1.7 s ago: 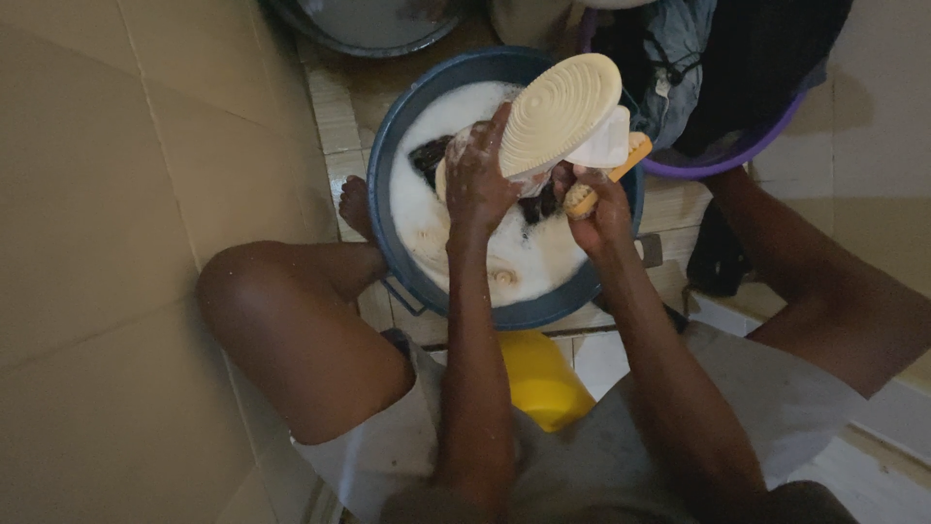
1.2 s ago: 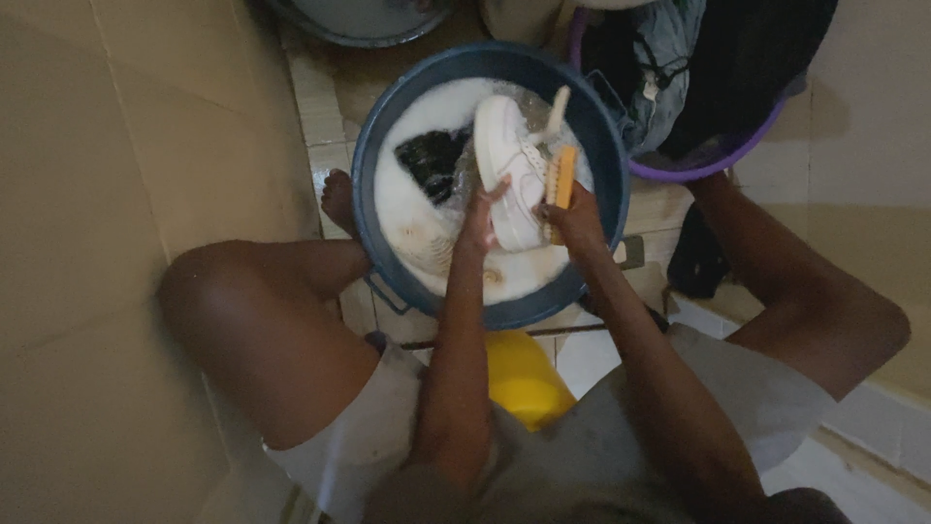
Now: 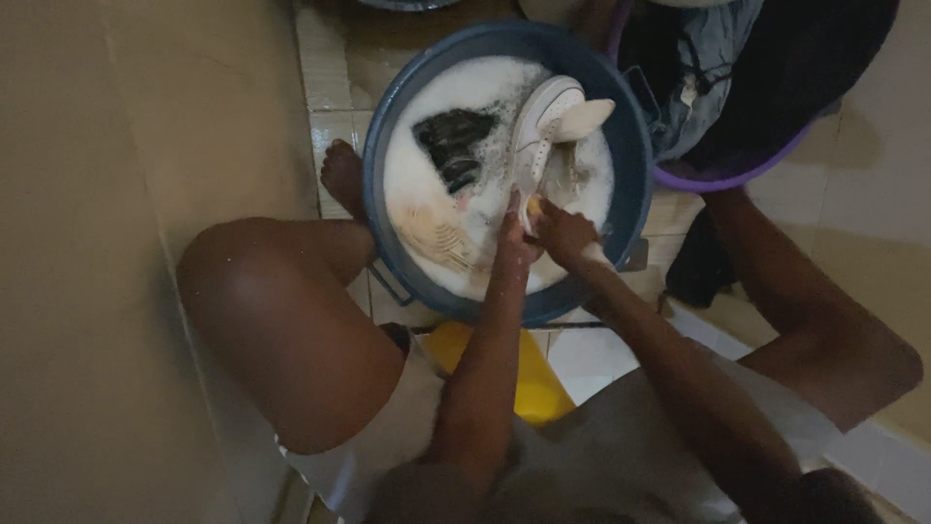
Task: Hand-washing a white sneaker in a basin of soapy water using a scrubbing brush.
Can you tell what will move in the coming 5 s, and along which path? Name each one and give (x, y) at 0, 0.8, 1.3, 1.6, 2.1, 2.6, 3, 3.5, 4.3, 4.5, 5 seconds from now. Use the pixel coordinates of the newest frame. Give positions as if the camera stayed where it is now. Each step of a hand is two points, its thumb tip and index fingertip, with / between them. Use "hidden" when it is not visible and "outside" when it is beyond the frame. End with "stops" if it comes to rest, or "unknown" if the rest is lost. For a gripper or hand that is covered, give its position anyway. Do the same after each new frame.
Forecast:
white sneaker: (544, 148) (540, 150) (553, 159) (546, 150) (545, 154) (535, 142) (527, 141) (518, 137) (523, 144) (524, 150) (524, 140)
orange scrubbing brush: (537, 213) (513, 232) (508, 241) (515, 226) (517, 225) (519, 206) (522, 202) (531, 169) (518, 200) (532, 145) (510, 213)
left hand: (494, 195)/(503, 188) (512, 199)/(508, 198) (500, 194)/(503, 205) (495, 185)/(491, 206) (518, 179)/(484, 185) (496, 190)/(482, 194) (530, 215)/(510, 178) (471, 187)/(484, 182) (496, 150)/(476, 175) (519, 167)/(475, 188) (472, 170)/(494, 178)
right hand: (528, 227)/(540, 210) (518, 241)/(517, 229) (515, 241)/(514, 229) (530, 214)/(522, 212) (523, 218)/(524, 209) (526, 193)/(519, 197) (531, 187)/(529, 182) (527, 169)/(530, 168) (527, 165)/(519, 179) (536, 138)/(525, 144) (510, 234)/(522, 206)

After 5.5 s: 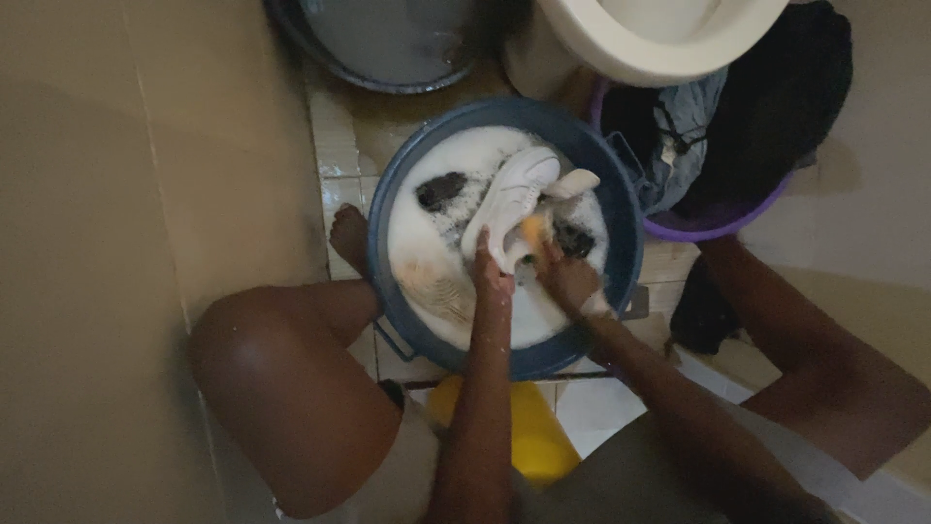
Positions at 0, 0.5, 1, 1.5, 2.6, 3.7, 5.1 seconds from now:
orange scrubbing brush: (537, 237) (531, 238) (514, 244) (516, 243) (533, 227) (498, 262) (518, 249)
left hand: (478, 213)/(467, 233) (484, 213)/(463, 240) (477, 196)/(459, 214) (484, 211)/(486, 226) (479, 209)/(485, 217) (480, 230)/(478, 210) (502, 230)/(507, 232)
right hand: (526, 265)/(541, 247) (517, 251)/(525, 240) (515, 245)/(522, 230) (530, 261)/(529, 231) (537, 248)/(545, 208) (496, 269)/(505, 252) (513, 266)/(522, 245)

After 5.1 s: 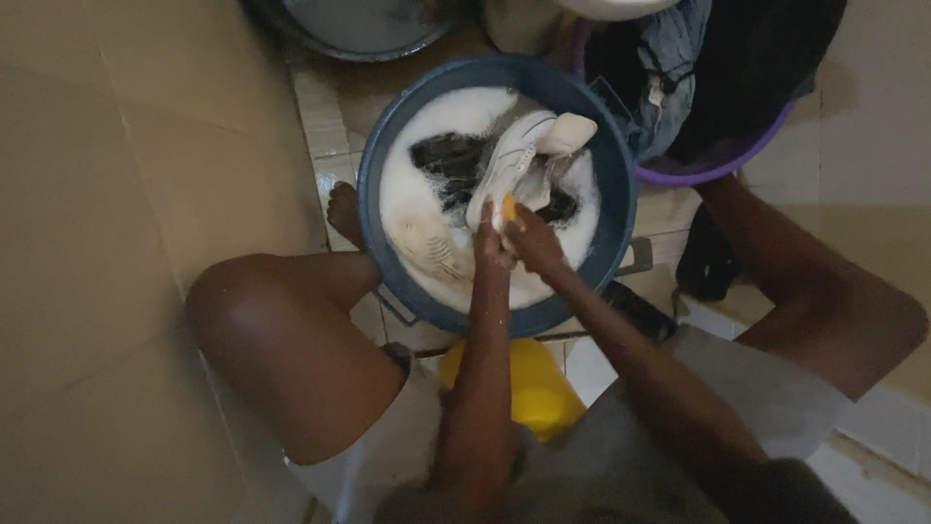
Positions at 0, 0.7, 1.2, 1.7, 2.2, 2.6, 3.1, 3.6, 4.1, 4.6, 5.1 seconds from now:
white sneaker: (518, 164) (515, 174) (523, 181) (534, 182) (540, 186) (557, 188) (540, 183) (530, 186) stops
orange scrubbing brush: (509, 218) (499, 237) (503, 252) (502, 246) (505, 254) (510, 254) (511, 258) (538, 238) (538, 229) (527, 258) (535, 237)
left hand: (495, 203)/(501, 206) (478, 193)/(498, 211) (492, 191)/(501, 216) (486, 197)/(492, 202) (493, 200)/(497, 220) (510, 203)/(512, 208) (499, 195)/(489, 204) (508, 192)/(486, 214) (505, 199)/(492, 219) (507, 209)/(507, 221) (527, 217)/(494, 232)
right hand: (504, 235)/(513, 214) (497, 218)/(494, 224) (510, 289)/(500, 238) (498, 241)/(491, 228) (502, 254)/(502, 243) (504, 249)/(506, 248) (514, 270)/(516, 246) (538, 270)/(537, 234) (546, 253)/(546, 222) (535, 245)/(532, 244) (538, 228)/(535, 234)

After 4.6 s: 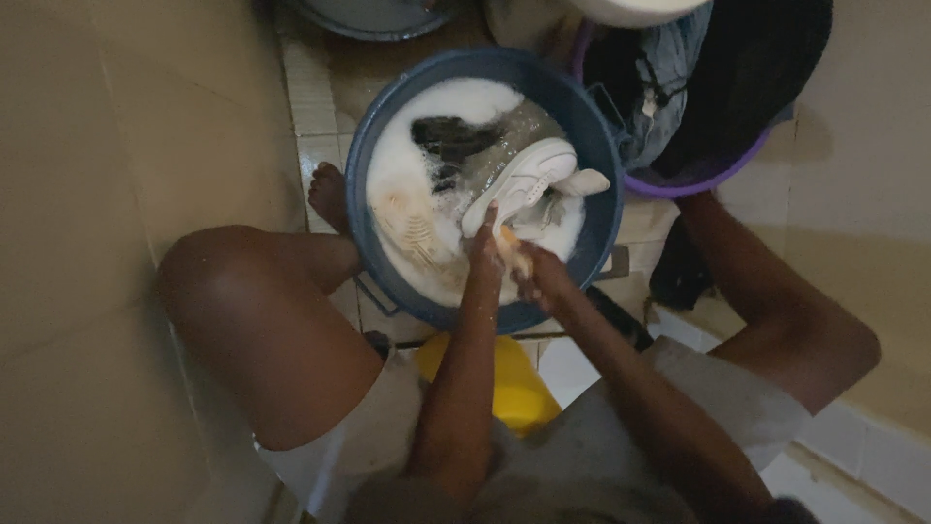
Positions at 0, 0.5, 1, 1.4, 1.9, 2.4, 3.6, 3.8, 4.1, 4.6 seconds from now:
white sneaker: (521, 185) (523, 185) (528, 186) (515, 174) (514, 156) (499, 180) (520, 180) (517, 182) (503, 175) (476, 173)
orange scrubbing brush: (514, 252) (523, 231) (520, 179) (580, 187) (528, 179) (545, 190) (526, 238) (510, 239) (499, 208) (497, 209)
left hand: (498, 200)/(495, 213) (515, 211)/(479, 224) (529, 225)/(494, 215) (459, 190)/(473, 197) (462, 160)/(438, 169) (468, 172)/(460, 167) (513, 181)/(501, 184) (513, 165)/(508, 166) (491, 182)/(497, 180) (476, 174)/(483, 181)
right hand: (522, 238)/(519, 238) (526, 222)/(522, 228) (517, 199)/(523, 180) (583, 193)/(578, 194) (533, 203)/(541, 197) (549, 204)/(560, 203) (519, 250)/(532, 240) (516, 237)/(512, 248) (498, 206)/(511, 188) (502, 222)/(505, 195)

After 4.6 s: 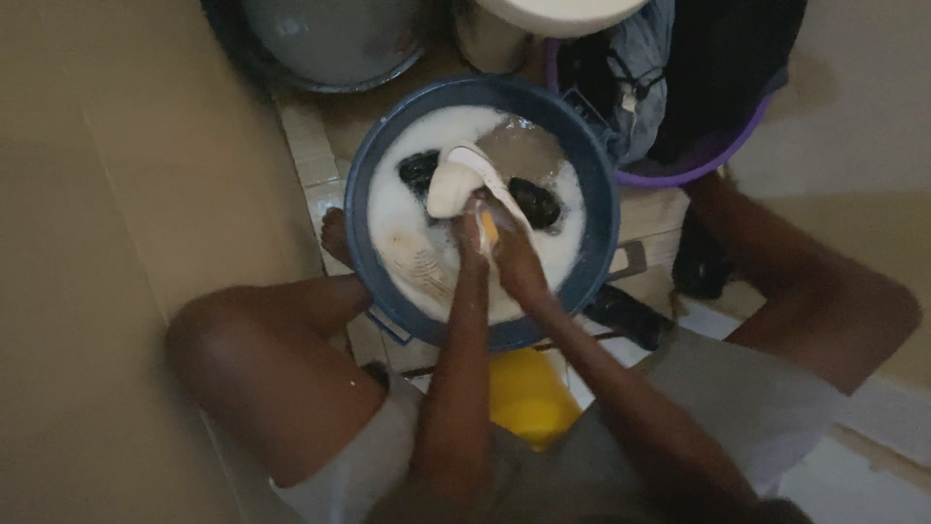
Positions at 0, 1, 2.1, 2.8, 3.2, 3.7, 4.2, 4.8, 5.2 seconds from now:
white sneaker: (476, 196) (513, 201) (513, 230) (502, 219) (465, 194) (467, 199) (472, 202) (487, 191) (479, 193)
orange scrubbing brush: (489, 231) (522, 229) hidden hidden (481, 221) (490, 238) (504, 228) (487, 241) (484, 253)
left hand: (474, 198)/(485, 202) (510, 195)/(505, 184) (507, 206)/(512, 190) (495, 185)/(500, 177) (447, 206)/(445, 214) (454, 212)/(461, 222) (461, 214)/(464, 221) (480, 209)/(469, 221) (473, 208)/(452, 233)
right hand: (495, 244)/(495, 216) (521, 196)/(520, 191) (506, 220)/(519, 239) (502, 209)/(511, 211) (476, 232)/(483, 214) (477, 261)/(493, 242) (513, 255)/(496, 224) (481, 262)/(484, 232) (474, 266)/(485, 237)

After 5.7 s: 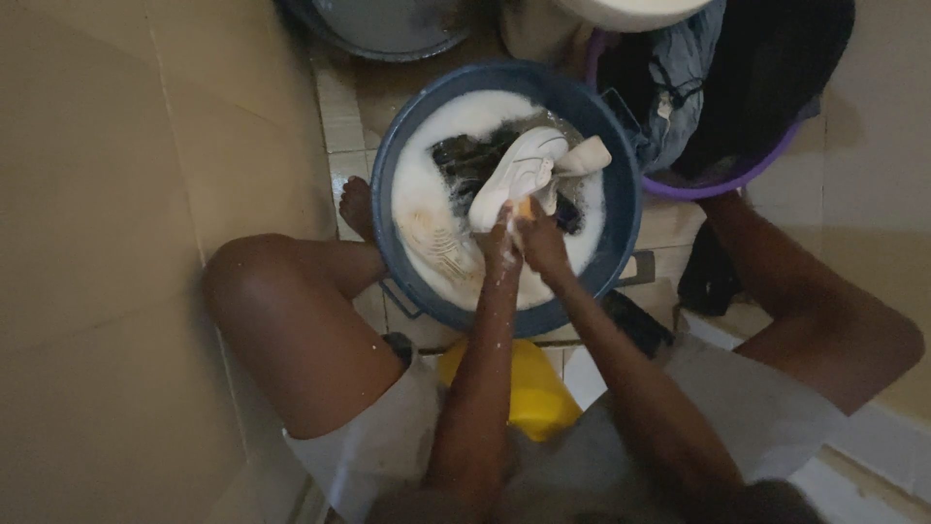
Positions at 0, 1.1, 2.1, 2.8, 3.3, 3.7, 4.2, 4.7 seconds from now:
white sneaker: (521, 178) (519, 193) (515, 189) (517, 189) (508, 187) (502, 199) (500, 194) (504, 185)
orange scrubbing brush: (524, 215) (553, 220) (526, 225) (535, 214) (567, 161) (550, 138) (561, 147) (574, 157)
left hand: (517, 206)/(494, 214) (510, 201)/(475, 221) (506, 200)/(472, 220) (505, 212)/(472, 224) (493, 204)/(476, 208) (491, 212)/(480, 236) (453, 256)/(434, 250) (470, 173)/(449, 199)
right hand: (514, 248)/(524, 228) (545, 236)/(561, 232) (518, 229)/(532, 217) (534, 202)/(532, 210) (567, 170)/(577, 159) (543, 155)/(560, 141) (547, 181)/(554, 186) (556, 180)/(576, 159)

